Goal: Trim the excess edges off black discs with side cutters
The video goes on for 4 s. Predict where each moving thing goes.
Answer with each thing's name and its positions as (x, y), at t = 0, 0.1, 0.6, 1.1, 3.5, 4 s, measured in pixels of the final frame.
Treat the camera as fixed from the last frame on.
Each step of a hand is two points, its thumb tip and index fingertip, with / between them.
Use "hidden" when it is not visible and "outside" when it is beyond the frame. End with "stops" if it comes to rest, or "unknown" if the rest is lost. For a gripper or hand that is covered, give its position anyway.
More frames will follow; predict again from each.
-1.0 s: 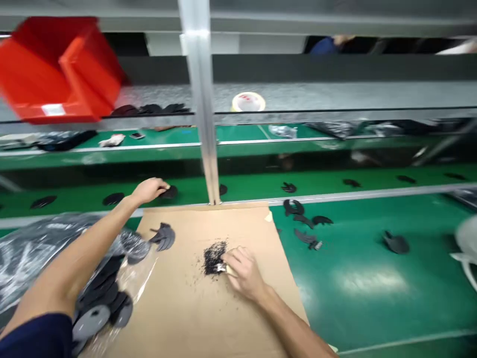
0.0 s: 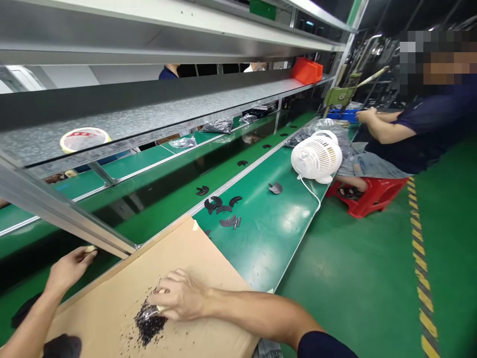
side cutters with cream handles: (154, 310) (152, 317) (152, 334) (156, 330) (163, 295) (157, 295)
black crescent plastic piece: (103, 259) (93, 271) (140, 349) (135, 354) (151, 315) (150, 308)
left hand: (99, 246)/(94, 255) (90, 270)/(87, 275) (132, 349)/(143, 333) outside unknown
right hand: (152, 315)/(150, 302) (149, 320)/(146, 306) (149, 339)/(139, 336) outside/(134, 345) (141, 319)/(148, 304) (131, 321)/(137, 308)

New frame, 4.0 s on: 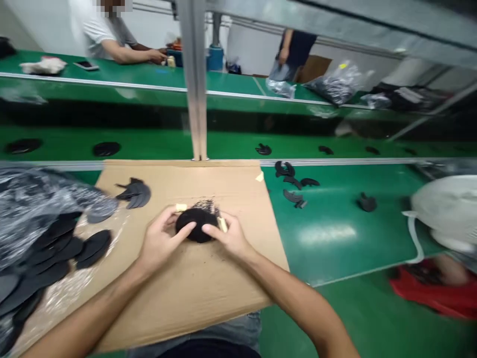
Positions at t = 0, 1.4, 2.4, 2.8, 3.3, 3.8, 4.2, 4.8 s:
side cutters with cream handles: (221, 222) (216, 220) (215, 232) (214, 233) (213, 233) (213, 231) (211, 227) (209, 225)
black crescent plastic piece: (207, 225) (203, 222) (198, 229) (195, 232) (196, 232) (195, 231) (193, 227) (192, 227)
flat black disc: (192, 224) (190, 222) (187, 229) (184, 233) (185, 234) (182, 235) (179, 231) (184, 229)
left hand: (193, 222)/(185, 211) (190, 219)/(193, 212) (194, 232)/(197, 219) (192, 233)/(195, 223) (192, 233)/(193, 225) (193, 241)/(194, 223) (189, 232)/(189, 222) (190, 232)/(193, 222)
right hand: (200, 227)/(199, 216) (195, 223)/(199, 218) (205, 226)/(198, 229) (202, 231)/(194, 229) (200, 231)/(194, 230) (196, 231)/(194, 230) (197, 228)/(194, 225) (207, 221)/(196, 218)

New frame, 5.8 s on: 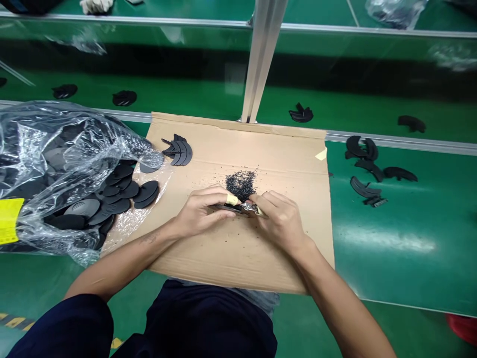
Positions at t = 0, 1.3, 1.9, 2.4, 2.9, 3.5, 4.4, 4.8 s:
side cutters with cream handles: (253, 208) (252, 199) (270, 185) (252, 199) (251, 199) (252, 200) (255, 194) (256, 199)
black crescent plastic piece: (238, 209) (235, 190) (230, 186) (236, 202) (235, 202) (236, 203) (215, 134) (203, 95)
flat black disc: (230, 208) (226, 188) (220, 185) (228, 199) (228, 200) (229, 201) (205, 135) (198, 95)
left hand: (237, 214)/(241, 205) (229, 187)/(232, 180) (224, 185)/(228, 177) (226, 195)/(237, 191) (226, 197)/(239, 192) (227, 200)/(239, 193) (190, 120)/(207, 131) (202, 99)/(199, 94)
right hand: (255, 201)/(246, 203) (241, 200)/(238, 185) (261, 190)/(262, 173) (254, 200)/(246, 184) (253, 201)/(243, 186) (253, 201)/(245, 190) (257, 196)/(254, 183) (257, 200)/(254, 187)

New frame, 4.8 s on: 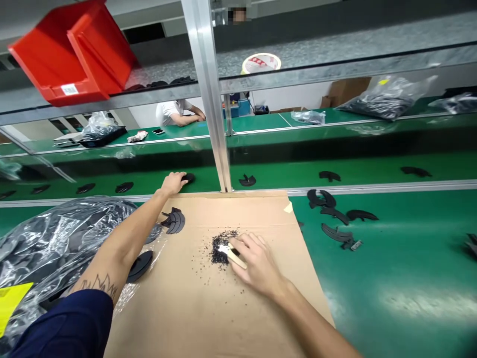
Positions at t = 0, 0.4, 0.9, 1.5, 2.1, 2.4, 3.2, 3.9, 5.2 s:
side cutters with cream handles: (230, 255) (230, 256) (235, 247) (226, 261) (233, 244) (236, 241) (233, 248) (233, 259) (227, 268)
black crescent plastic piece: (189, 178) (171, 182) stops
flat black disc: (186, 178) (169, 182) stops
black crescent plastic piece: (247, 181) (247, 181) (234, 179) (211, 259) (214, 249) (216, 253) (219, 255) (211, 258) (206, 267)
flat black disc: (140, 265) (140, 265) (140, 265) (140, 265) (133, 255) (150, 239) (206, 255) (201, 260) (195, 268)
left hand: (189, 180)/(188, 177) (228, 173)/(226, 174) (233, 175)/(233, 172) (207, 255)/(205, 261) (136, 255)/(137, 246) (151, 239)/(156, 238) (208, 257)/(212, 234) (207, 262)/(210, 240) (203, 268)/(204, 262)
right hand: (232, 255)/(227, 242) (231, 257)/(227, 245) (235, 249)/(232, 237) (217, 262)/(210, 258) (212, 246)/(220, 242) (216, 249)/(220, 244) (211, 255)/(215, 245) (220, 257)/(217, 257) (214, 267)/(208, 267)

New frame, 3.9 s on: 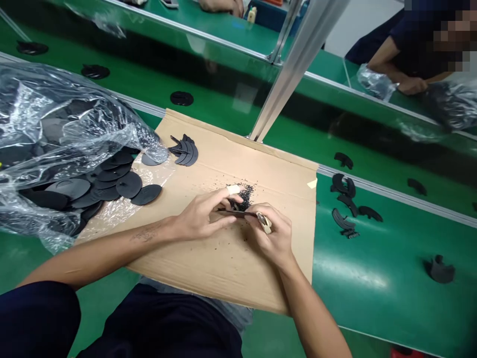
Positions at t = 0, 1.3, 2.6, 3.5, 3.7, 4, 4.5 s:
side cutters with cream handles: (264, 222) (256, 228) (249, 218) (253, 220) (253, 224) (242, 233) (252, 216)
black crescent plastic piece: (243, 214) (236, 220) (235, 217) (238, 215) (238, 212) (235, 210) (241, 215)
left hand: (234, 214)/(245, 195) (234, 222)/(235, 215) (233, 220)/(238, 217) (231, 213)/(237, 209) (229, 209)/(234, 205) (221, 203)/(233, 204) (225, 207)/(238, 207)
right hand: (248, 214)/(246, 214) (240, 221)/(236, 221) (245, 213)/(241, 205) (248, 214)/(241, 214) (250, 215)/(243, 214) (245, 218)/(238, 218) (254, 212)/(245, 205)

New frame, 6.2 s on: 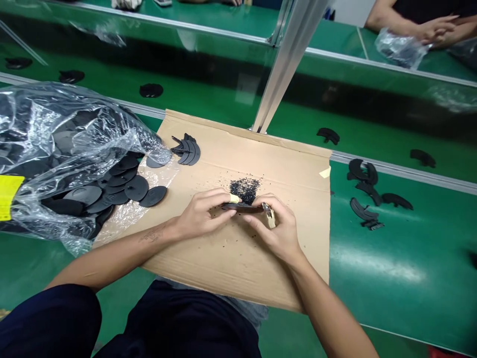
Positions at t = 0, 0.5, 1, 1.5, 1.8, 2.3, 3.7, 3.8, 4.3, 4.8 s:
side cutters with cream handles: (269, 215) (268, 216) (269, 209) (261, 206) (256, 209) (256, 210) (270, 214) (274, 212) (279, 206) (282, 208)
black crescent plastic piece: (247, 207) (243, 205) (217, 111) (202, 107) stops
flat black disc: (236, 206) (238, 203) (212, 108) (198, 106) stops
black crescent plastic piece: (328, 135) (328, 135) (328, 135) (328, 135) (328, 135) (316, 143) (247, 217) (248, 216) (250, 211) (255, 220)
flat black disc: (153, 196) (153, 196) (153, 196) (153, 196) hidden hidden hidden hidden (204, 173) (241, 200)
left hand: (235, 210)/(238, 205) (245, 202)/(242, 205) (220, 102)/(221, 107) (233, 129)/(228, 129) (322, 158)/(314, 159) (309, 143)/(312, 145) (200, 203)/(199, 202) (176, 197)/(171, 192) (199, 181)/(205, 178) (240, 198)/(254, 192)
right hand: (246, 211)/(252, 206) (255, 211)/(255, 208) (268, 207)/(263, 198) (270, 212)/(268, 201) (264, 215)/(261, 204) (263, 215)/(260, 205) (251, 209)/(254, 208) (255, 207)/(260, 210) (260, 203)/(263, 203) (260, 204)/(258, 201)

